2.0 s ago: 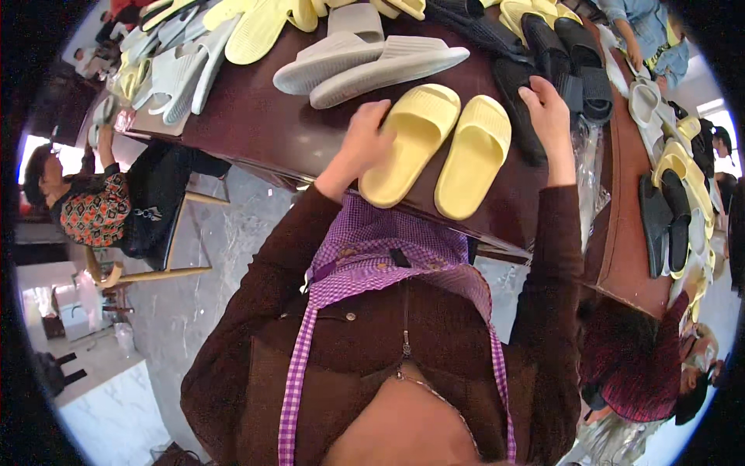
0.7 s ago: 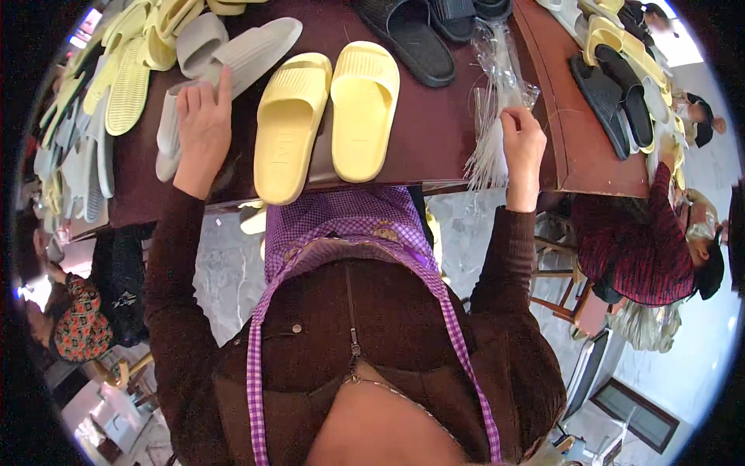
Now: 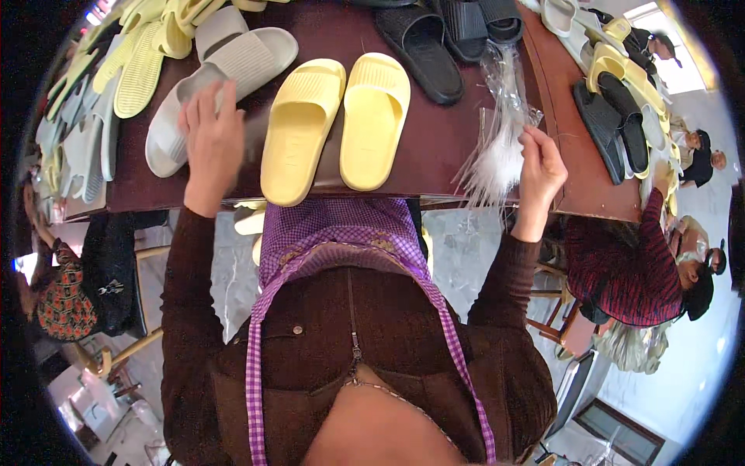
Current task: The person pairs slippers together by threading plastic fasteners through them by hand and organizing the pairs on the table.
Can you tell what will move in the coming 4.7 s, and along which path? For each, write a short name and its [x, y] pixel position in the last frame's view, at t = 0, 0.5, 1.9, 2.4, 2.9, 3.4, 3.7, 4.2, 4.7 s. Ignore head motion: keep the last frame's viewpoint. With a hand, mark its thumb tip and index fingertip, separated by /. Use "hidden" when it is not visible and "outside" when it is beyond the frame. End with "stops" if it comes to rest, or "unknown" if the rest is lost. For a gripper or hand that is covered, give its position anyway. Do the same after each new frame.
thin plastic loop fastener: [519, 135] [467, 168] [337, 202] [327, 190] [331, 174] [343, 125] [345, 125] [350, 119] [372, 105]
left hand: [236, 112]/[240, 80] [440, 187]/[451, 169] [324, 194]/[331, 195] [323, 202]/[328, 205] [315, 162]/[318, 168] [325, 116]/[327, 120] [326, 114]/[328, 118] [313, 115]/[325, 118] [318, 114]/[326, 114]
right hand: [522, 138]/[523, 130] [487, 173]/[482, 161] [369, 201]/[355, 193] [366, 204]/[351, 196] [363, 171]/[355, 165] [375, 121]/[364, 111] [392, 114]/[379, 100] [392, 118]/[380, 104] [424, 76]/[418, 64]

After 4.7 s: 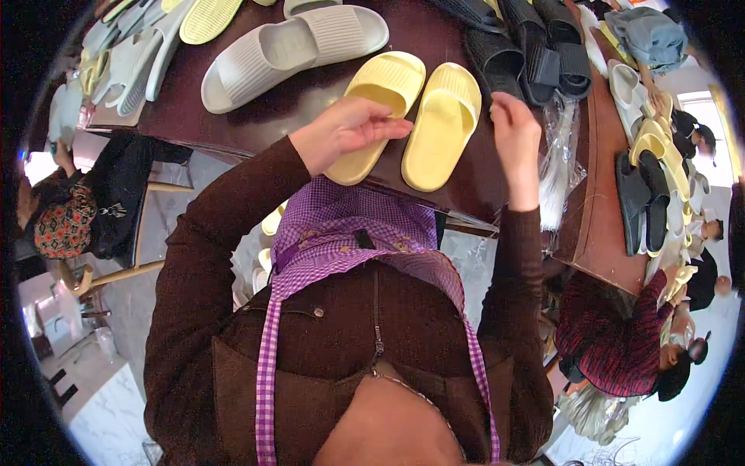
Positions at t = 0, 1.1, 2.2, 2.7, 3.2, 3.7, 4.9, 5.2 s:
yellow slide slipper: [378, 103] [378, 103] [360, 113] [380, 103] [384, 112] [388, 121] [379, 117] [373, 119]
yellow slide slipper: [441, 126] [441, 126] [441, 126] [441, 126] [441, 126] [441, 126] [434, 129] [422, 128]
thin plastic loop fastener: [442, 116] [436, 102] [391, 60] [400, 51] [409, 41] [405, 44] [447, 47] [437, 52]
left hand: [388, 108]/[394, 110] [398, 104]/[404, 107] [403, 104]/[406, 111] [391, 105]/[391, 113] [400, 43]/[404, 47] [408, 35]/[412, 37] [432, 44]/[438, 46] [430, 49]/[435, 50]
right hand: [499, 107]/[497, 94] [472, 77]/[490, 87] [392, 56]/[391, 58] [389, 44]/[391, 46] [410, 59]/[414, 60] [406, 64]/[410, 62] [455, 47]/[453, 42] [443, 56]/[439, 51]

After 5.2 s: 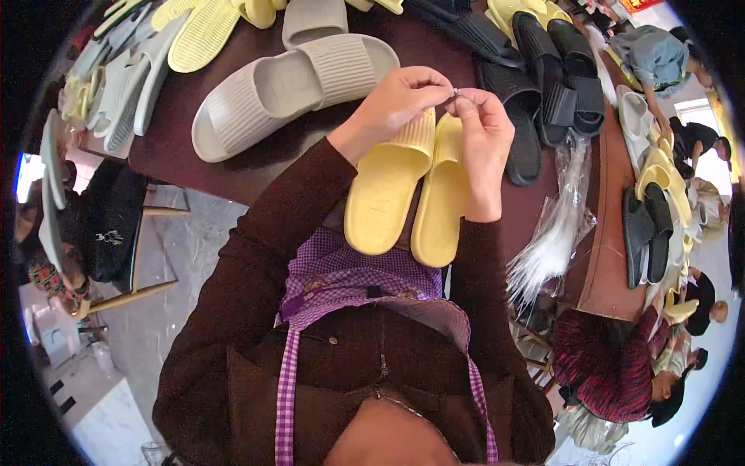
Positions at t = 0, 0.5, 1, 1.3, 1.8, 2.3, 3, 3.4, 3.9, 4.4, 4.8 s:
yellow slide slipper: [389, 182] [392, 178] [394, 177] [396, 178] [398, 174] [526, 269] stops
yellow slide slipper: [441, 191] [443, 189] [443, 190] [443, 190] [442, 188] [514, 250] stops
left hand: [447, 91]/[452, 93] [448, 96]/[453, 97] [443, 96]/[450, 98] [442, 95]/[448, 99] [444, 95]/[447, 102] [443, 86]/[448, 35] unknown
right hand: [461, 99]/[456, 94] [461, 102]/[459, 97] [459, 102]/[457, 98] [458, 103]/[457, 100] [452, 104]/[455, 99] [471, 199]/[477, 192] unknown

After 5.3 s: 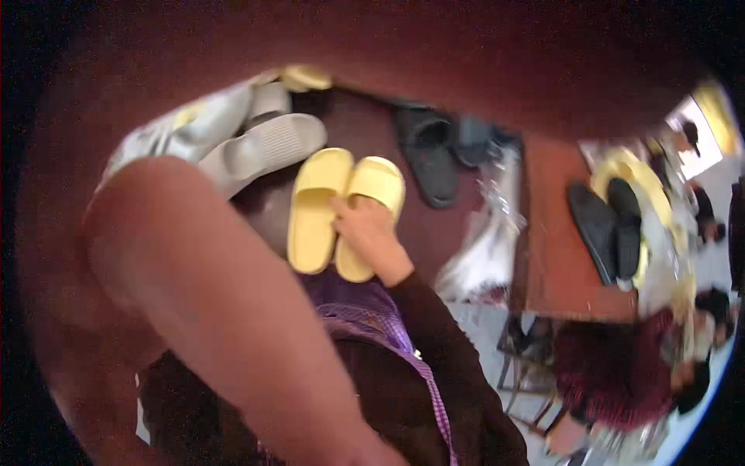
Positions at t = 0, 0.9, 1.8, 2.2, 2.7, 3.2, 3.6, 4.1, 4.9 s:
yellow slide slipper: [317, 210] [566, 185] [567, 165] stops
yellow slide slipper: [370, 212] [613, 195] [600, 189] stops
gray ribbed slide slipper: [231, 169] [231, 169] [231, 169] [235, 181] [282, 204] [318, 236] [317, 257] [394, 242] [351, 181]
gray ribbed slide slipper: [283, 142] [283, 142] [283, 142] [286, 138] [295, 149] [288, 164] [256, 198] [249, 186] [284, 184]
left hand: [239, 174]/[237, 55] [216, 100]/[211, 4] [168, 179]/[157, 157] [224, 206]/[229, 198] [298, 266]/[304, 251] [243, 202]/[259, 201] [219, 184]/[226, 180] [221, 134]/[231, 130] [296, 212]/[298, 193]
right hand: [341, 221]/[340, 203] [590, 165]/[590, 157] [416, 249]/[408, 233] [308, 263]/[300, 249] [308, 238]/[316, 223] [354, 259]/[348, 239] [366, 267]/[361, 247] [411, 167]/[411, 149] [455, 248]/[474, 235]

